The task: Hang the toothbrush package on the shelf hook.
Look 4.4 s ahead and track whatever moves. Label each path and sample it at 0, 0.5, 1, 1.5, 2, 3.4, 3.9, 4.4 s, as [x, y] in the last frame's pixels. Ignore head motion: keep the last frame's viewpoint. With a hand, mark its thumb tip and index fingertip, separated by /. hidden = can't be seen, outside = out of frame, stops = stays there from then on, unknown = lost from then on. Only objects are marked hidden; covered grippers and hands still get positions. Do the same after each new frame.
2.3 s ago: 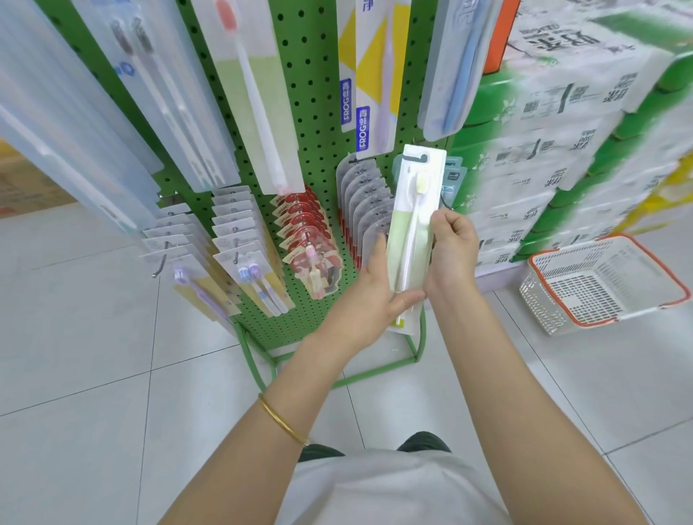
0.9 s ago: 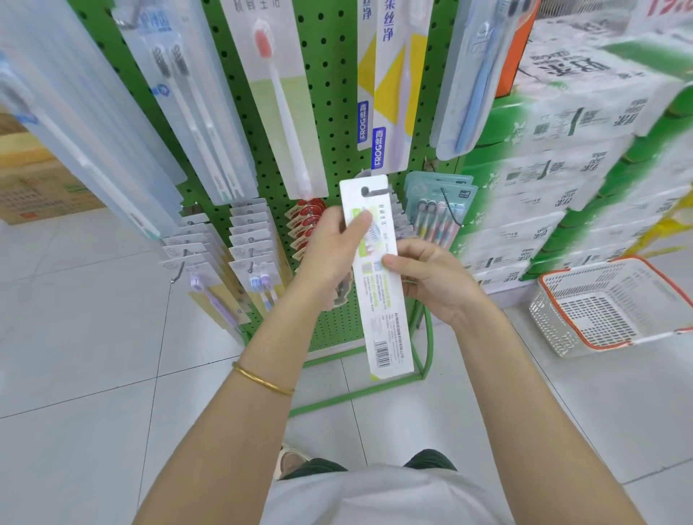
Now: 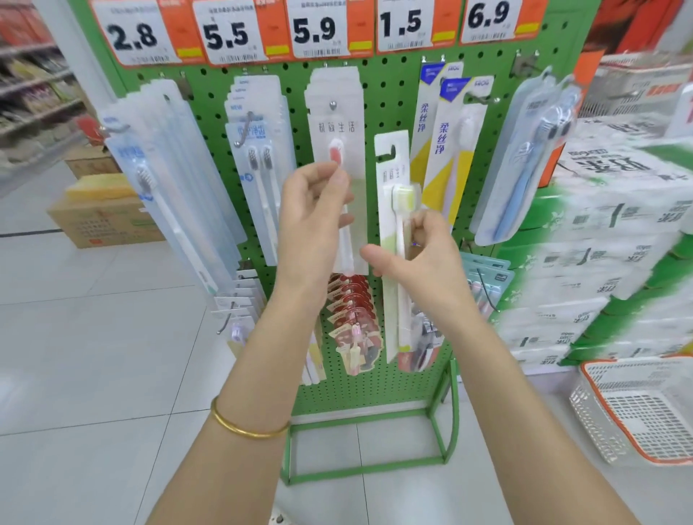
yellow-bristled toothbrush in white and green pack: [400, 247] [354, 205] [347, 200] [350, 194] [354, 195] [336, 195] stops
pink-bristled toothbrush in white and green pack: hidden hidden hidden hidden hidden [419, 262] [425, 354] [424, 359]
left hand: [337, 172]/[337, 165] [318, 137]/[298, 114] [322, 152]/[303, 109] [325, 149]/[322, 111] [325, 150]/[314, 104] [384, 236]/[383, 210] [420, 296]/[412, 300] [428, 338]/[410, 318]
right hand: [356, 249]/[395, 228] [310, 199]/[369, 194] [313, 187]/[359, 194] [323, 184]/[357, 189] [368, 104]/[359, 93] [453, 193]/[452, 185] [448, 311]/[437, 317] [433, 334]/[431, 339]

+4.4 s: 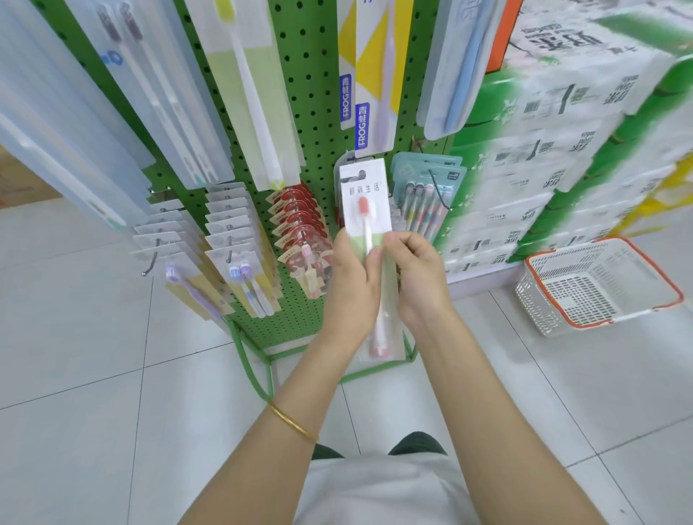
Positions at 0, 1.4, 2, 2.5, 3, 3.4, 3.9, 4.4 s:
pink-bristled toothbrush in white and green pack: [376, 265] [407, 244] [376, 260] [359, 253] [347, 185] [272, 83] [267, 106] [253, 86]
left hand: [378, 242]/[358, 226] [400, 295]/[404, 284] [368, 202]/[356, 192] [348, 172]/[356, 168] [294, 75]/[305, 72] outside [205, 21]/[211, 51] [197, 3]/[199, 8]
right hand: [384, 239]/[381, 243] [414, 236]/[416, 224] [382, 247]/[376, 234] [370, 256]/[358, 242] [316, 199]/[329, 158] [216, 93]/[285, 54] [212, 106]/[278, 73] outside

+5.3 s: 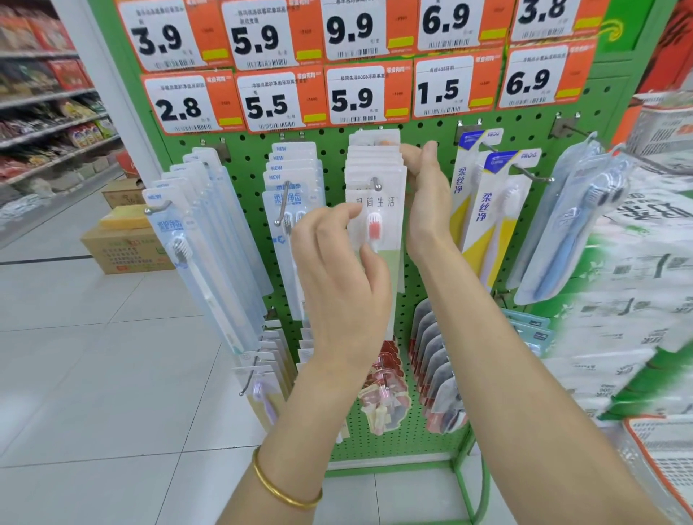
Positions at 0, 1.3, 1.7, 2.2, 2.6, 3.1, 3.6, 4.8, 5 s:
pink-bristled toothbrush in white and green pack: [387, 258] [370, 259] stops
blue-bristled toothbrush in white and green pack: hidden [454, 436] [452, 455] [471, 429] [511, 413] [518, 405] [499, 410] [440, 423] [436, 404]
left hand: [358, 250]/[349, 207] [456, 375]/[453, 374] [442, 374]/[436, 379] [484, 425]/[463, 382] [515, 493]/[478, 404] [487, 495]/[489, 433] [488, 469]/[497, 459] [430, 339]/[439, 343] [430, 322]/[434, 314]
right hand: [426, 144]/[376, 149] [513, 363]/[479, 365] [456, 432]/[457, 443] [483, 406]/[489, 417] [527, 399]/[528, 406] [538, 388]/[518, 389] [501, 405]/[501, 405] [448, 432]/[420, 408] [432, 412]/[419, 384]

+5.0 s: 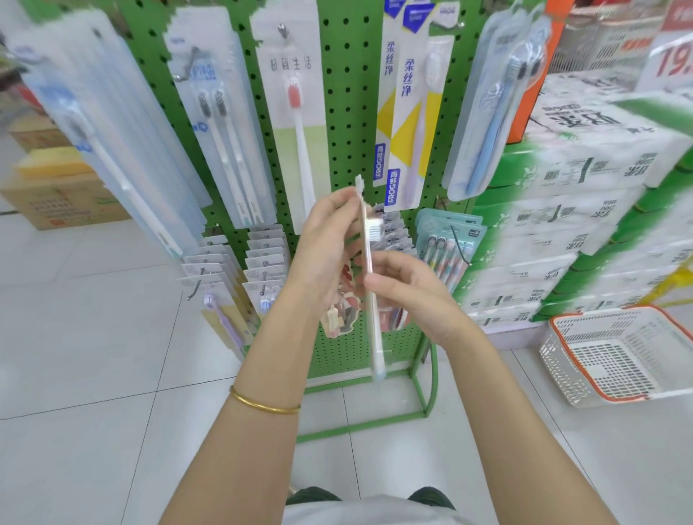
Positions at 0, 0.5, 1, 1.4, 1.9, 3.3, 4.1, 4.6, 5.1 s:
blue-bristled toothbrush in white and green pack: [369, 279] [328, 157] [315, 165] [308, 153] stops
blue-bristled toothbrush in white and green pack: hidden hidden hidden hidden hidden [385, 223] [399, 323] [427, 301] [441, 294]
left hand: [358, 199]/[363, 193] [289, 92]/[299, 82] [278, 102]/[283, 102] [275, 92]/[275, 93] [279, 93]/[256, 69] [362, 204]/[365, 183] [392, 271]/[385, 276] [440, 338]/[421, 293] [441, 392]/[424, 312]
right hand: [360, 278]/[353, 264] [284, 148]/[340, 144] [281, 152]/[330, 151] [347, 50]/[333, 48] [340, 28]/[306, 47] [446, 167]/[396, 164] [406, 297]/[406, 301] [444, 284]/[448, 286] [460, 280]/[461, 281]

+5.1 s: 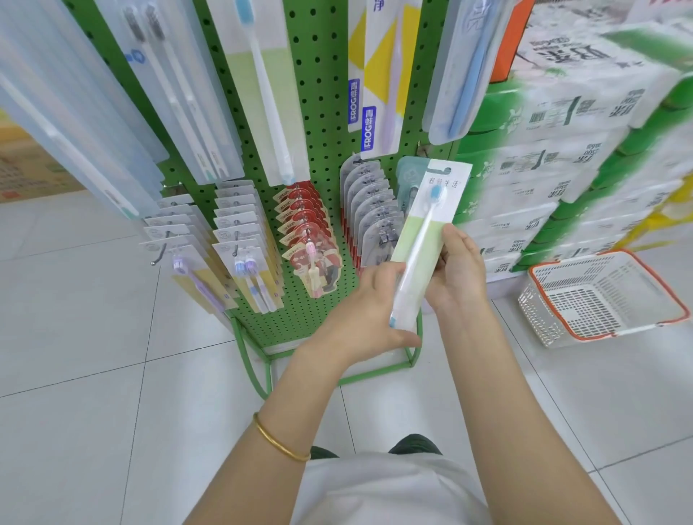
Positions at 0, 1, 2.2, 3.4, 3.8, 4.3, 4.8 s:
blue-bristled toothbrush in white and green pack: [422, 244] [396, 250] [340, 196] [272, 81] [268, 74] [267, 81] [262, 98]
left hand: [423, 341]/[405, 263] [387, 259]/[392, 273] [300, 80]/[307, 74] [227, 35]/outside [230, 45]/outside [240, 62]/[221, 4] [314, 93]/[318, 51]
right hand: [441, 228]/[442, 228] [400, 243]/[403, 236] [321, 200]/[315, 177] [232, 60]/[280, 63] [241, 71]/[293, 27] [263, 78]/[305, 20] [366, 86]/[398, 57]

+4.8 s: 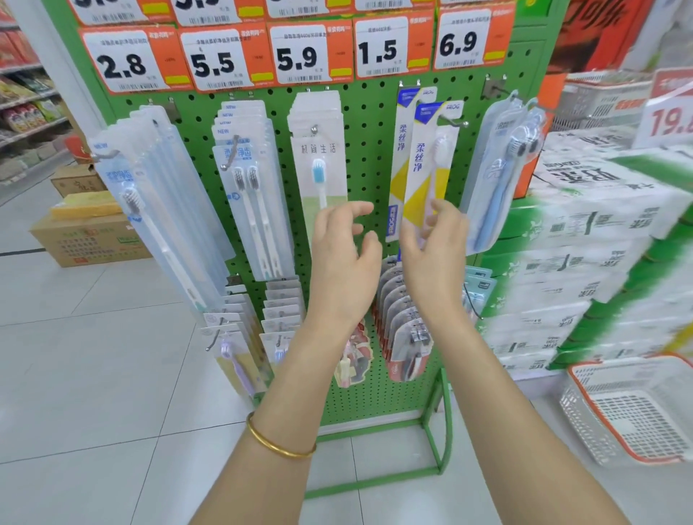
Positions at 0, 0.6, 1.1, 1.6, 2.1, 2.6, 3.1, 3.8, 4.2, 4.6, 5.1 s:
purple toothbrush in yellow and white FROG pack: [430, 179] [428, 187] [428, 194] [441, 276] [469, 382] [468, 392] [477, 386] [472, 397] [526, 394] [642, 414] outside
left hand: [366, 232]/[371, 203] [394, 221]/[407, 200] [404, 214]/[407, 198] [420, 264]/[418, 244] [457, 362]/[472, 352] [449, 343]/[470, 356] [457, 356]/[469, 354] [450, 345]/[469, 358] [513, 366]/[494, 360] [635, 380]/[639, 380] outside
right hand: [406, 221]/[431, 199] [443, 190]/[436, 188] [447, 194]/[436, 196] [449, 259]/[444, 266] [482, 376]/[475, 357] [480, 387]/[478, 378] [497, 380]/[489, 369] [482, 389]/[477, 375] [537, 388]/[536, 373] [665, 418]/[658, 396] outside

